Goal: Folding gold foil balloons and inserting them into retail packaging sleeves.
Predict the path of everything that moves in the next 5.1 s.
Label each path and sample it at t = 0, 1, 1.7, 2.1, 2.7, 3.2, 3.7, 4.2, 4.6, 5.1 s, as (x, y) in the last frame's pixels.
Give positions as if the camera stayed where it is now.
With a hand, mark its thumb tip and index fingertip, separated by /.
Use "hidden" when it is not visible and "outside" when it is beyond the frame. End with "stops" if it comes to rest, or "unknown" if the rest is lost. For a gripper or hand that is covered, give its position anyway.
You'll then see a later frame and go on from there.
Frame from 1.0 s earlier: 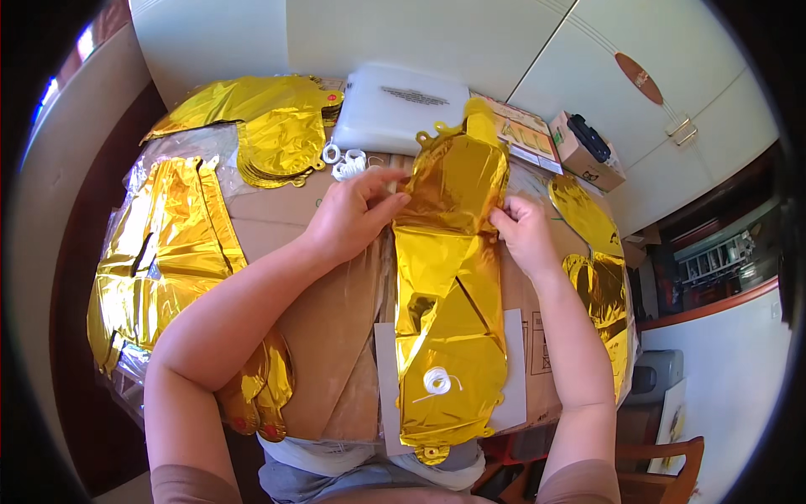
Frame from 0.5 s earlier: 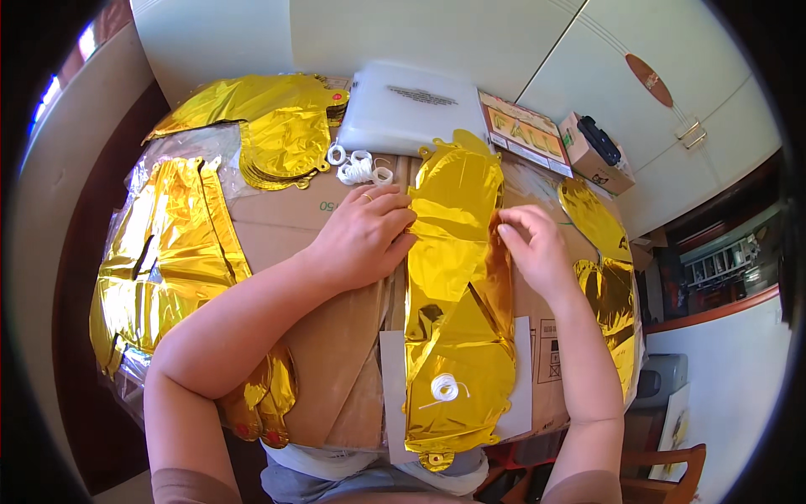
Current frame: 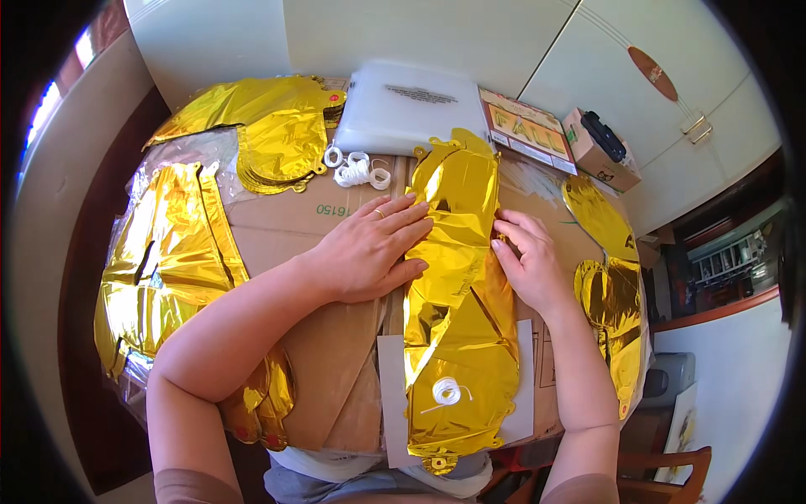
folded gold foil balloon bundle: (460, 296) (460, 296) (460, 296) (460, 297) (461, 298) (463, 296) (467, 296) (465, 296) (466, 309) (472, 326)
left hand: (415, 266)/(426, 219) (417, 275)/(429, 219) (417, 274)/(426, 220) (417, 272)/(429, 217) (419, 271)/(426, 226) (417, 276)/(432, 235) (417, 274)/(433, 226) (415, 265)/(426, 215) (394, 251)/(410, 211) (396, 451)/(430, 425)
right hand: (497, 242)/(497, 225) (493, 238)/(498, 213) (495, 233)/(502, 206) (493, 240)/(493, 226) (491, 244)/(494, 220) (499, 259)/(503, 215) (507, 242)/(510, 225) (519, 381)/(518, 363) (519, 422)/(510, 403) (491, 438)/(499, 436)

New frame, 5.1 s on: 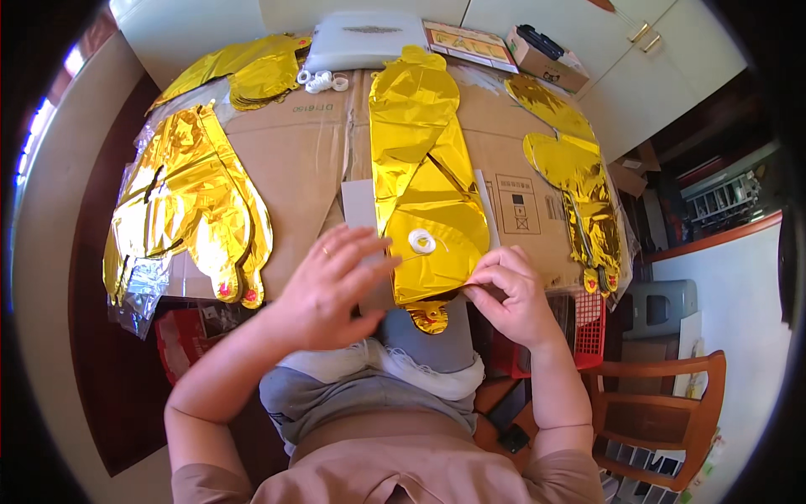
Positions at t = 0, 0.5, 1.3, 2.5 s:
left hand: (371, 305)/(393, 255) (402, 304)/(397, 297) (395, 320)/(409, 313) (392, 304)/(403, 286)
right hand: (467, 290)/(472, 283) (459, 306)/(468, 289) (459, 286)/(477, 282) (440, 303)/(439, 289)

